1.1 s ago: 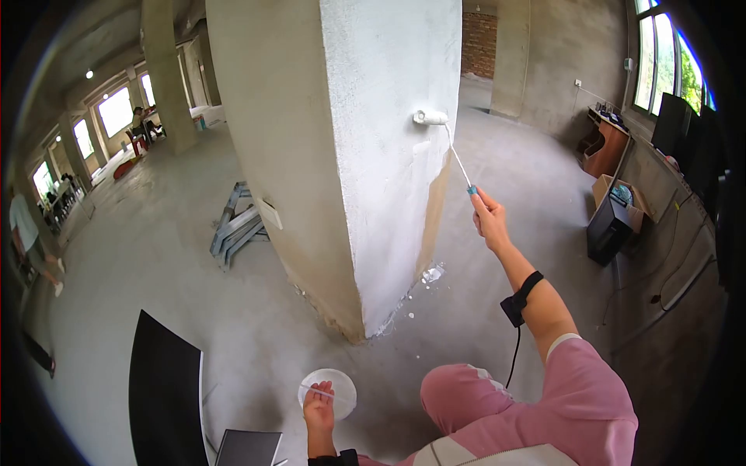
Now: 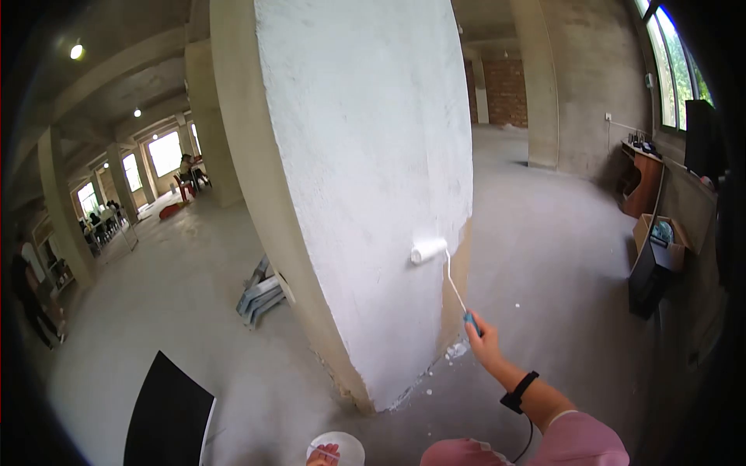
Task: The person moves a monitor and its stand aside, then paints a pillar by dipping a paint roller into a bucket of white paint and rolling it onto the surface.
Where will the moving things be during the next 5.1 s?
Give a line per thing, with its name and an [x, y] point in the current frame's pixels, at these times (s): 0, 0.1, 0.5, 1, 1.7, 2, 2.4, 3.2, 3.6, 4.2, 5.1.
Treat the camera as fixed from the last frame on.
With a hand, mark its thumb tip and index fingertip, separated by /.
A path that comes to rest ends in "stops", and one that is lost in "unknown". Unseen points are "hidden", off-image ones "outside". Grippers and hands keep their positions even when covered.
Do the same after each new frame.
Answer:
white paint roller with blue handle: [448, 270] [446, 294] [449, 252] [453, 205] [446, 118] [453, 224] [455, 300] [459, 330] [467, 294] [444, 361] [427, 355]
white paint bucket: [336, 452] [334, 447] [331, 458] [329, 460] outside [333, 457] [374, 444] [386, 430] [386, 441] [364, 442] [346, 451]
left hand: [327, 464]/[326, 447] [325, 463]/[324, 447] [323, 465]/[322, 448] outside/[320, 456] outside/[316, 463] outside/[328, 452] [366, 464]/[364, 442] [383, 453]/[377, 429] [384, 454]/[379, 433] [370, 458]/[364, 435] [355, 464]/[350, 443]
right hand: [467, 327]/[467, 316] [471, 341]/[471, 330] [479, 305]/[480, 294] [488, 259]/[486, 250] [474, 179]/[474, 174] [482, 280]/[483, 269] [488, 333]/[487, 321] [480, 361]/[480, 353] [486, 334]/[484, 328] [468, 388]/[467, 381] [448, 394]/[448, 383]

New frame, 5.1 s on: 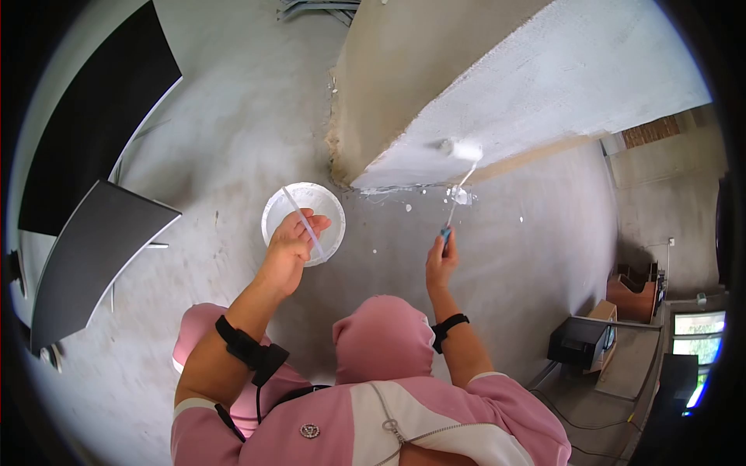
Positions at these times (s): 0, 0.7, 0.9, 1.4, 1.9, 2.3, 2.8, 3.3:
white paint roller with blue handle: [460, 181] [560, 119] [592, 93] [423, 193] [530, 127] [425, 198] [421, 203] [462, 198]
white paint bucket: [303, 224] [283, 233] [278, 231] [275, 240] [302, 232] [306, 235] [318, 233] [324, 234]
left hand: [304, 254]/[314, 214] [297, 258]/[306, 216] [294, 258]/[305, 215] [297, 259]/[305, 218] [310, 255]/[319, 219] [317, 254]/[323, 219] [319, 255]/[327, 221] [328, 249]/[336, 217]
right hand: [441, 238]/[448, 226] [518, 202]/[529, 188] [531, 173]/[550, 154] [417, 250]/[427, 235] [483, 201]/[497, 186] [425, 250]/[433, 238] [431, 245]/[439, 237] [475, 255]/[483, 240]

